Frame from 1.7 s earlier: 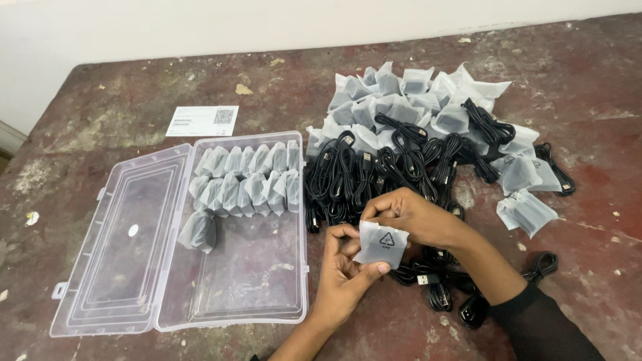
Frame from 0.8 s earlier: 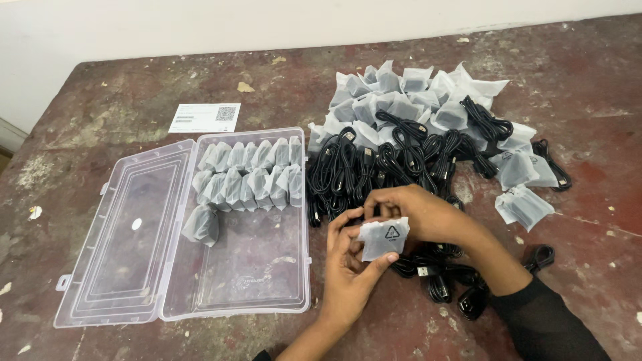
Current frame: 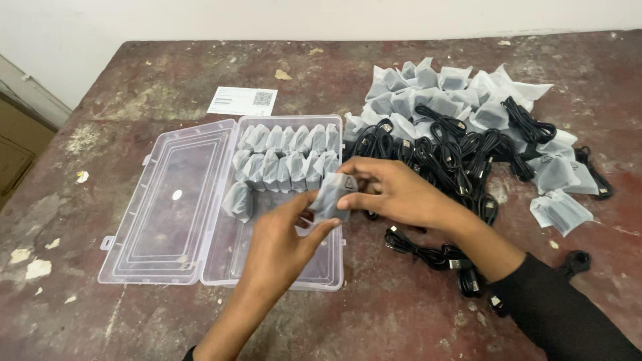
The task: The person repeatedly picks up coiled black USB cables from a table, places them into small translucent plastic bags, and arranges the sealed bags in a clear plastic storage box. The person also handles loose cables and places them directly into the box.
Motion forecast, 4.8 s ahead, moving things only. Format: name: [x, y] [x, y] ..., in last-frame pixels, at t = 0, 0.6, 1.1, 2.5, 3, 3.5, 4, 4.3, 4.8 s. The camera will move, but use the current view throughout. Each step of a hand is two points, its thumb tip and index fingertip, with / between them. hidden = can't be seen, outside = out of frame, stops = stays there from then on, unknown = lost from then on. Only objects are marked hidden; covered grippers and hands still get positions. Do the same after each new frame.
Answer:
small translucent bag with dark item: [334, 197] [256, 204] [251, 196] stops
small translucent bag with dark item: [561, 212] [561, 212] [561, 212] [561, 212] [559, 207] [539, 207] [510, 222] [517, 222] [506, 227]
left hand: [338, 224]/[319, 195] [263, 224]/[246, 205] [257, 220]/[234, 193] [389, 211]/[399, 195] [500, 228]/[508, 220] [515, 207]/[489, 186] [511, 213]/[492, 172] [498, 197]/[493, 174] [496, 210]/[513, 198]
right hand: [341, 205]/[336, 185] [265, 207]/[257, 189] [263, 207]/[264, 196] [414, 212]/[410, 193] [560, 210]/[586, 196] [526, 227]/[560, 193] [512, 239]/[500, 219] [513, 246]/[502, 224] [507, 258]/[494, 232]

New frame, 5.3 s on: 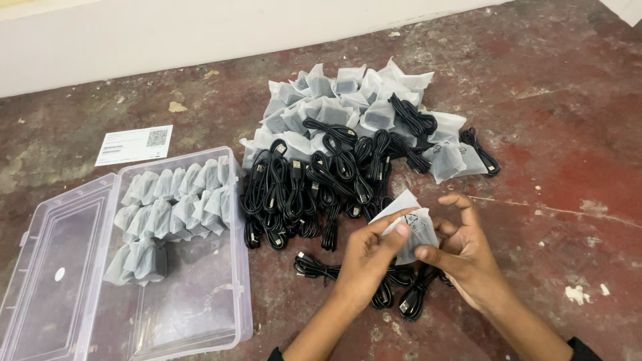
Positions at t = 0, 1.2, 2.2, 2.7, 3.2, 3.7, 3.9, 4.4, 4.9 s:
small translucent bag with dark item: [409, 230] [423, 230] [183, 250] [160, 254] [149, 261] [153, 259] [156, 260] [160, 259] [164, 257]
left hand: [404, 230]/[417, 216] [427, 258]/[415, 229] [200, 273]/[199, 240] [169, 272]/[174, 254] [147, 282]/[142, 253] [130, 276]/[150, 254] [141, 271]/[157, 253] [180, 279]/[169, 245] [390, 243]/[395, 212]
right hand: [422, 249]/[440, 200] [432, 239]/[419, 214] [211, 250]/[213, 239] [186, 268]/[178, 237] [182, 266]/[183, 243] [180, 275]/[198, 266] [180, 278]/[199, 262] [226, 281]/[212, 270] [438, 190]/[436, 172]

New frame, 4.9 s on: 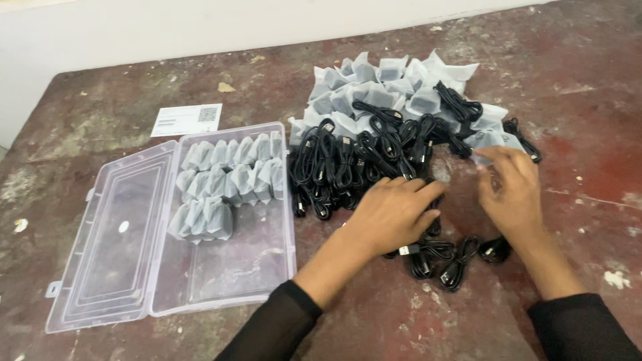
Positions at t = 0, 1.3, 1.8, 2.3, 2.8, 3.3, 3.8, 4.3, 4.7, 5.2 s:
small translucent bag with dark item: [488, 143] [446, 165] [453, 166] [438, 179] [440, 184] [451, 172] [446, 176] [450, 175] [457, 172] [452, 186]
left hand: [435, 216]/[441, 188] [453, 163]/[441, 144] [445, 177]/[449, 138] [421, 173]/[434, 138] [424, 177]/[431, 162] [433, 184]/[435, 174] [426, 187]/[425, 179] [436, 189]/[429, 168] [425, 197]/[439, 174] [436, 195]/[424, 191]
right hand: [480, 173]/[480, 155] [458, 182]/[477, 144] [469, 178]/[461, 161] [453, 193]/[432, 190] [453, 192]/[434, 189] [464, 181]/[465, 156] [458, 183]/[445, 171] [464, 178]/[450, 163] [474, 174]/[458, 171] [473, 176]/[447, 171]

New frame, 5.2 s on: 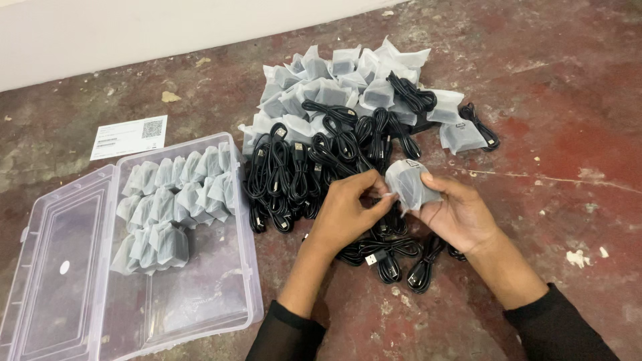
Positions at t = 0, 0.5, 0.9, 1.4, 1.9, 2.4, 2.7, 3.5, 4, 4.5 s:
small translucent bag with dark item: [409, 185] [402, 186] [400, 184] [387, 178] [350, 207] [296, 217] [214, 215] [185, 235] [181, 244] [179, 245]
left hand: [392, 198]/[380, 194] [389, 197]/[379, 202] [379, 178]/[391, 192] [380, 187]/[358, 159] [333, 224]/[349, 204] [273, 247]/[267, 204] [196, 239]/[175, 192] [183, 244]/[168, 232] [149, 257]/[157, 244] [151, 252]/[156, 240]
right hand: [429, 173]/[404, 170] [418, 179]/[401, 182] [418, 178]/[401, 180] [418, 183]/[404, 166] [379, 218]/[380, 210] [322, 206]/[324, 209] [244, 214]/[241, 181] [199, 267]/[197, 236] [190, 265]/[195, 233] [184, 266]/[205, 253]

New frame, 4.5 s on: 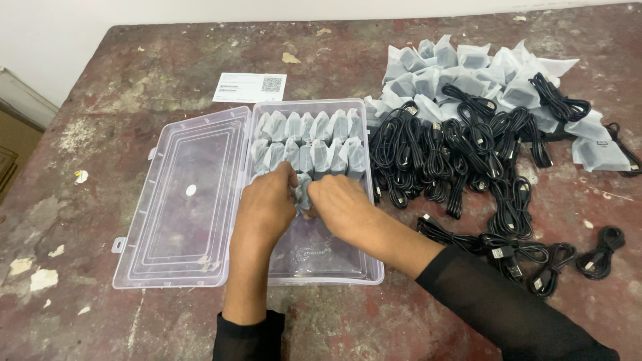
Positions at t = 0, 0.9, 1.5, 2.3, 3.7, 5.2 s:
small translucent bag with dark item: [600, 154] [600, 154] [600, 154] [590, 150] [569, 164] [586, 169]
left hand: [285, 192]/[290, 183] [297, 196]/[319, 173] [559, 230]/[574, 225] [568, 169]/[576, 144] [576, 145]/[583, 138] [604, 175]/[578, 169]
right hand: [305, 213]/[324, 205] [394, 224]/[406, 220] [582, 175]/[596, 162] [581, 164]/[608, 152] [558, 189]/[549, 178] [592, 185]/[583, 157]

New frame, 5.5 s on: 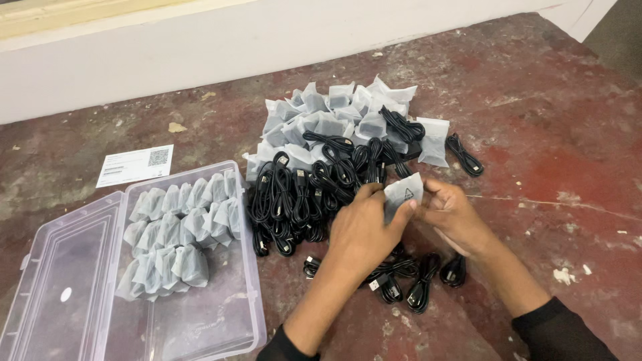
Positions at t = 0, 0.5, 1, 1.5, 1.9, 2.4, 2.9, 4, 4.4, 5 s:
small translucent bag with dark item: [403, 196] [283, 209] [207, 251] [219, 262] [216, 271] [215, 271] [210, 266] [206, 257] stops
left hand: [412, 204]/[384, 198] [289, 236]/[264, 169] [210, 262]/[203, 243] [218, 254]/[212, 244] [208, 259]/[211, 248] [201, 257]/[204, 242] [195, 255]/[199, 243] [305, 157]/[303, 139] [313, 173]/[302, 157] [304, 173]/[297, 129]
right hand: [409, 206]/[401, 183] [296, 216]/[291, 210] [214, 265]/[212, 246] [216, 286]/[221, 268] [220, 277]/[232, 268] [222, 277]/[234, 269] [225, 278]/[234, 272] [312, 196]/[316, 174] [317, 197]/[324, 193] [322, 188]/[325, 174]

